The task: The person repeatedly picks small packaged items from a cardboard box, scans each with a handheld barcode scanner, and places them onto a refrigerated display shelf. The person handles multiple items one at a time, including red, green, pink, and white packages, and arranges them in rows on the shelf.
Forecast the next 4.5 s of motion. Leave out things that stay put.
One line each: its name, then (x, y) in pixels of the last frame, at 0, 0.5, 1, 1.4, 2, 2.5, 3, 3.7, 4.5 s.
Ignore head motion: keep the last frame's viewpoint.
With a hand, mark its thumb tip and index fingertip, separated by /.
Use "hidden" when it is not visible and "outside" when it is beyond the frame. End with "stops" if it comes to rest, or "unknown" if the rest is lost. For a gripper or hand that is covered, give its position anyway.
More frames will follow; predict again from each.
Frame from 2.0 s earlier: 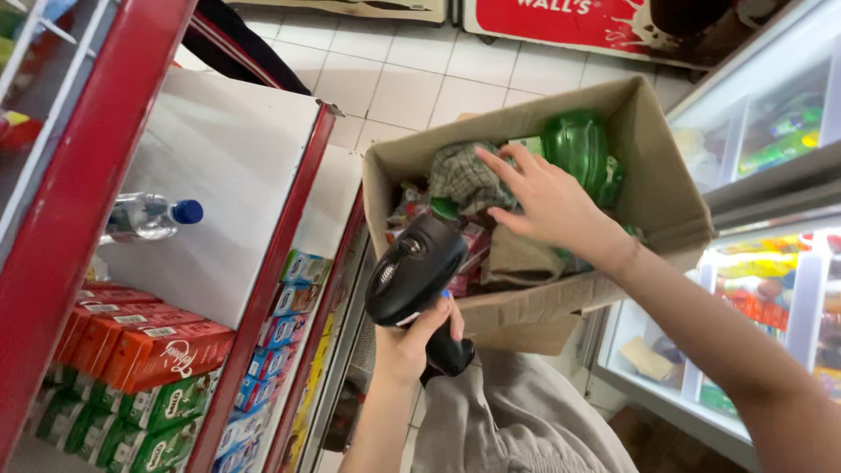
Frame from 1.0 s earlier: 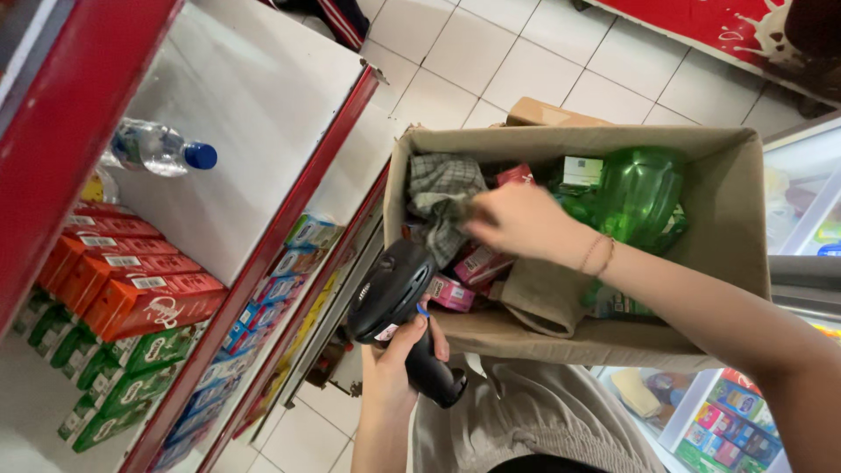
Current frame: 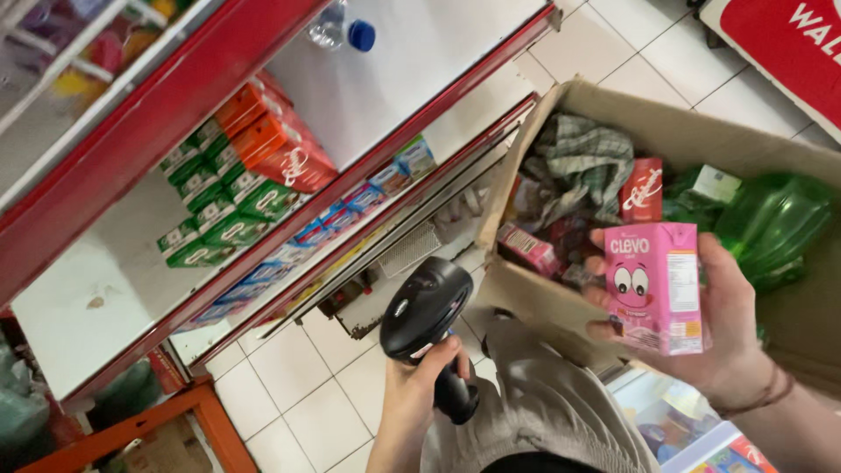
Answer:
black handheld barcode scanner: (426, 310) (315, 426) outside outside outside (26, 449) (32, 431) (20, 434) (229, 411)
pink Clevo drink carton: (652, 288) (441, 375) (294, 384) (222, 395) (104, 416) (60, 386) (50, 371) (52, 378) (9, 394)
left hand: (455, 342)/(450, 331) (337, 467)/(337, 449) outside outside outside (60, 455)/(47, 442) (61, 437)/(51, 424) (51, 430)/(31, 423) (248, 430)/(244, 415)
right hand: (707, 243)/(603, 242) (448, 386)/(404, 345) (274, 383)/(250, 368) (192, 394)/(182, 381) (81, 464)/(58, 430) (46, 409)/(3, 393) (50, 394)/(33, 380) (55, 393)/(45, 378) (286, 370)/(290, 357)

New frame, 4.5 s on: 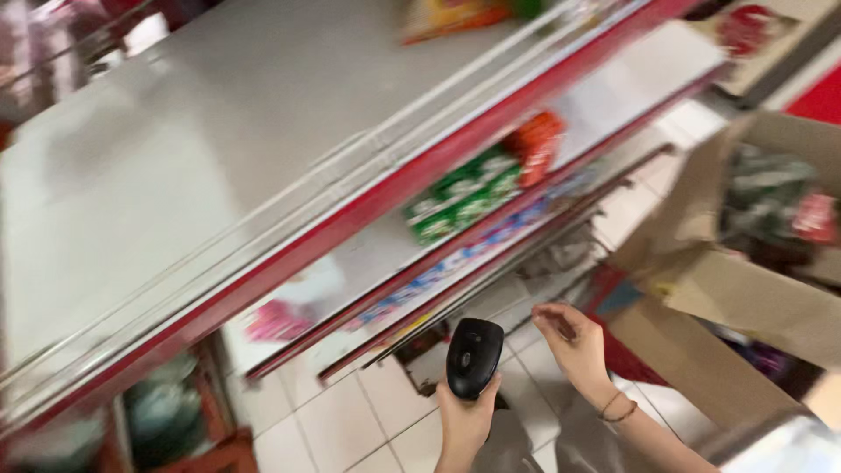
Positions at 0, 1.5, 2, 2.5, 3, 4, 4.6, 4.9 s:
black handheld barcode scanner: (473, 357) (715, 217) (745, 202) (706, 262) (650, 311) (547, 369) (504, 373) (522, 363)
red Tehbotol tea carton: (815, 217) (745, 219) (832, 199) outside (795, 306) (583, 313) (501, 299) (560, 299)
left hand: (498, 376)/(486, 364) (752, 236)/(727, 224) (784, 221)/(749, 205) (760, 287)/(735, 263) (700, 339)/(669, 309) (554, 405)/(541, 352) (533, 405)/(475, 310) (560, 400)/(524, 310)
right hand: (539, 318)/(540, 308) (729, 239)/(759, 238) (835, 223)/outside outside (825, 286)/(743, 287) (610, 294)/(568, 295) (521, 349)/(518, 269) (558, 345)/(550, 292)

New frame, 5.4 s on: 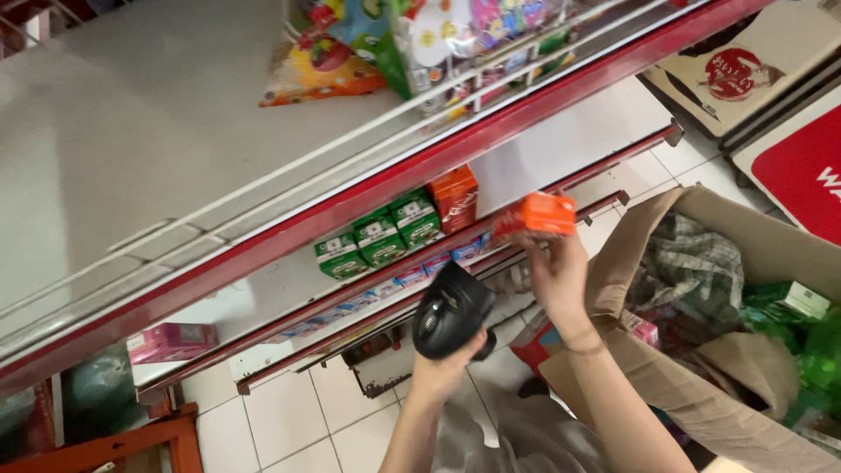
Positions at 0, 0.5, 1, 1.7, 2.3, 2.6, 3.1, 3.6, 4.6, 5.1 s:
black handheld barcode scanner: (452, 311) (464, 287) (455, 278) (458, 284) (505, 277) (593, 266) (642, 261) (638, 265) (581, 304) (596, 437)
red Tehbotol tea carton: (536, 218) (517, 191) (501, 192) (498, 182) (481, 176) stops
green Milo drink carton: (799, 304) (799, 304) (799, 304) (799, 304) (799, 304) (799, 304) (799, 304) (765, 304) (834, 369) (665, 372)
grey checked cloth: (692, 273) (692, 273) (692, 273) (692, 273) (692, 273) (692, 273) (670, 313) (663, 279) stops
left hand: (485, 336)/(472, 314) (494, 306)/(478, 287) (484, 293)/(462, 274) (487, 299)/(465, 281) (538, 304)/(529, 282) (626, 305)/(623, 288) (668, 294)/(662, 281) (665, 295)/(655, 283) (634, 332)/(624, 306) outside/(575, 411)
right hand: (523, 240)/(540, 205) (520, 217)/(524, 189) (514, 219)/(516, 199) (502, 217)/(516, 193) (565, 260)/(570, 228) (682, 265)/(708, 229) (645, 331)/(628, 297) (708, 317)/(710, 304) (822, 357)/(735, 354) (687, 364)/(640, 349)

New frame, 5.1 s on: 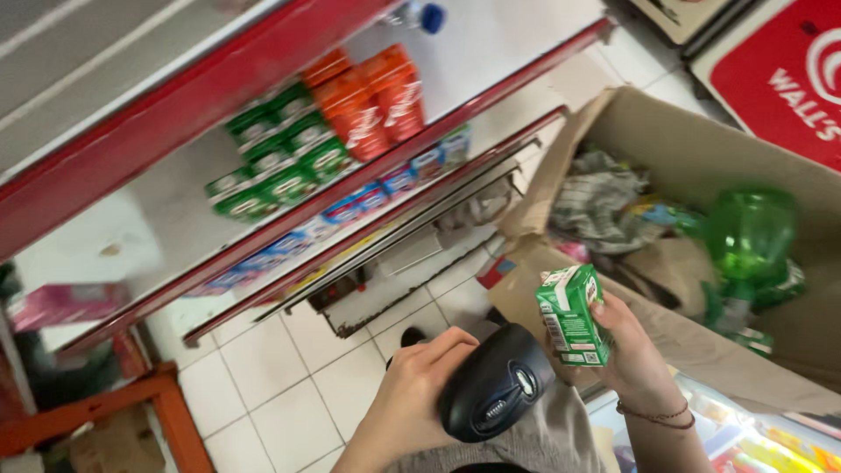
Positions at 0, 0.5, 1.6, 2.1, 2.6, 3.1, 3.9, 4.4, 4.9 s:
black handheld barcode scanner: (497, 384) (336, 396) (247, 309) (247, 297) (247, 289) (298, 324) (526, 224) (536, 197) (534, 196)
green Milo drink carton: (573, 315) (414, 319) (240, 244) (249, 235) (246, 221) stops
grey checked cloth: (598, 208) (598, 208) (598, 208) (598, 208) (598, 208) (598, 208) (598, 208) (585, 224) (613, 244)
left hand: (484, 421)/(477, 360) (350, 435)/(340, 386) (275, 327)/(263, 311) (274, 313)/(261, 294) (276, 306)/(265, 287) (322, 342)/(313, 322) (556, 264)/(557, 254) (567, 220)/(561, 202) (562, 219)/(556, 203)
right hand: (598, 305)/(559, 291) (442, 308)/(426, 290) (267, 262)/(265, 228) (269, 244)/(270, 231) (267, 243)/(272, 233) (365, 284)/(367, 273) (555, 294)/(552, 222) (596, 259)/(594, 254) (614, 285)/(609, 269)

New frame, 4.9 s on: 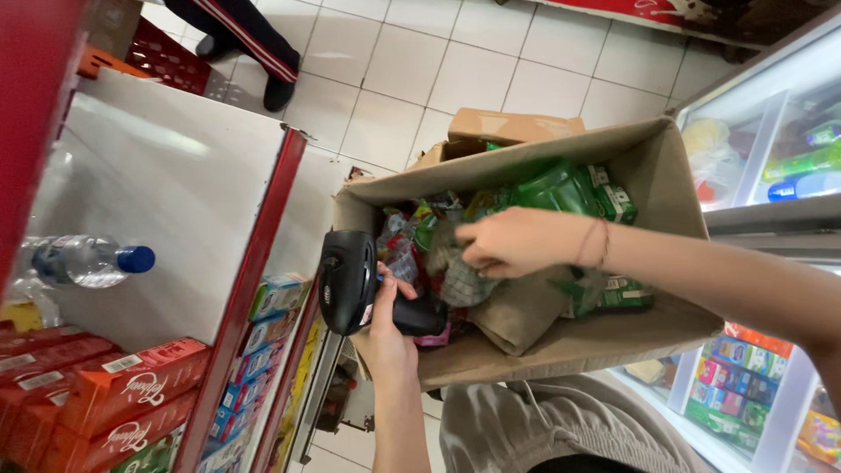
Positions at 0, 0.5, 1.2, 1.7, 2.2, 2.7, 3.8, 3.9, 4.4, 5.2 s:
black handheld barcode scanner: (351, 282) (353, 278) (367, 255) (364, 338) (356, 436) outside outside outside outside (300, 414)
red Tehbotol tea carton: hidden (501, 307) (501, 307) (506, 299) (458, 406) outside outside outside (199, 455) (191, 385)
grey checked cloth: (463, 263) (452, 256) (439, 212) stops
beige folded cloth: (519, 313) (512, 245) (498, 249) stops
left hand: (394, 281)/(380, 268) (397, 276)/(379, 263) (411, 264)/(391, 247) (423, 362)/(413, 335) (398, 461)/(390, 435) outside outside outside outside (340, 421)/(302, 404)
right hand: (498, 289)/(487, 272) (494, 293)/(480, 287) (525, 312)/(500, 282) (527, 294)/(491, 244) (474, 352)/(438, 348) outside/(365, 429) outside/(309, 458) outside/(303, 451) (269, 405)/(223, 381) (268, 352)/(236, 336)

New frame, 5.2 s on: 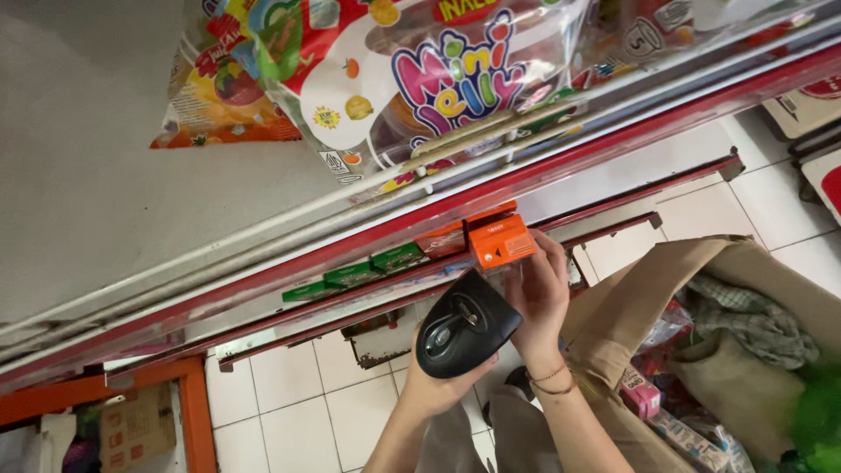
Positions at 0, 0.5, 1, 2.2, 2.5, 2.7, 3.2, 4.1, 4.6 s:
black handheld barcode scanner: (465, 326) (472, 325) (425, 326) (406, 334) (400, 336) (400, 332) (567, 297) (585, 293) (584, 297)
red Tehbotol tea carton: (501, 244) (506, 242) (496, 222) (486, 200) (494, 197) (507, 174) stops
grey checked cloth: (760, 322) (760, 322) (760, 322) (760, 322) (760, 322) (760, 322) (760, 322) (683, 322) (811, 318)
beige folded cloth: (742, 392) (742, 392) (742, 392) (742, 392) (742, 392) (742, 392) (742, 392) (623, 363) (758, 340)
left hand: (493, 361)/(472, 321) (502, 357)/(471, 301) (464, 343)/(447, 300) (441, 348)/(428, 330) (437, 351)/(426, 329) (439, 349)/(428, 330) (591, 339)/(588, 324) (609, 327)/(605, 303) (607, 333)/(605, 311)
right hand: (508, 268)/(513, 239) (489, 266)/(523, 230) (477, 253)/(514, 217) (488, 230)/(511, 200) (490, 228)/(515, 199) (493, 236)/(537, 196) (659, 368)/(702, 324) (663, 371)/(664, 370) (795, 377)/(817, 339)

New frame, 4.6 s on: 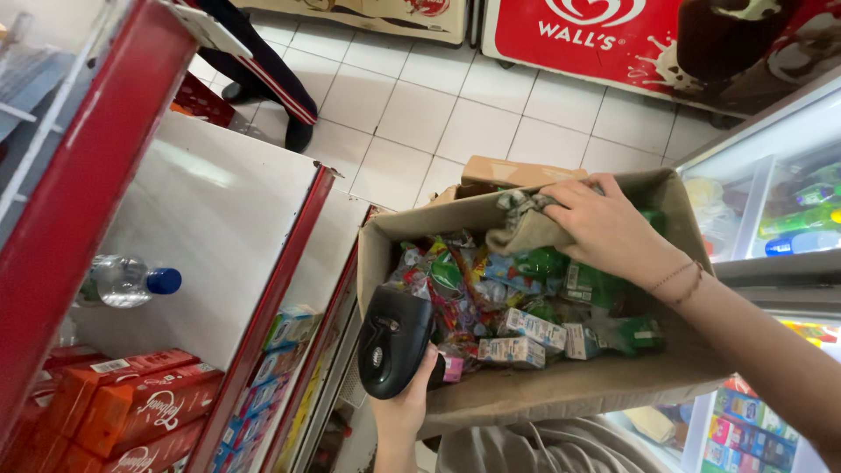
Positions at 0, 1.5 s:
black handheld barcode scanner: (393, 342) (404, 322)
grey checked cloth: (522, 206) (527, 244)
beige folded cloth: (530, 234) (559, 262)
right hand: (561, 246)/(543, 211) (524, 331)/(513, 317)

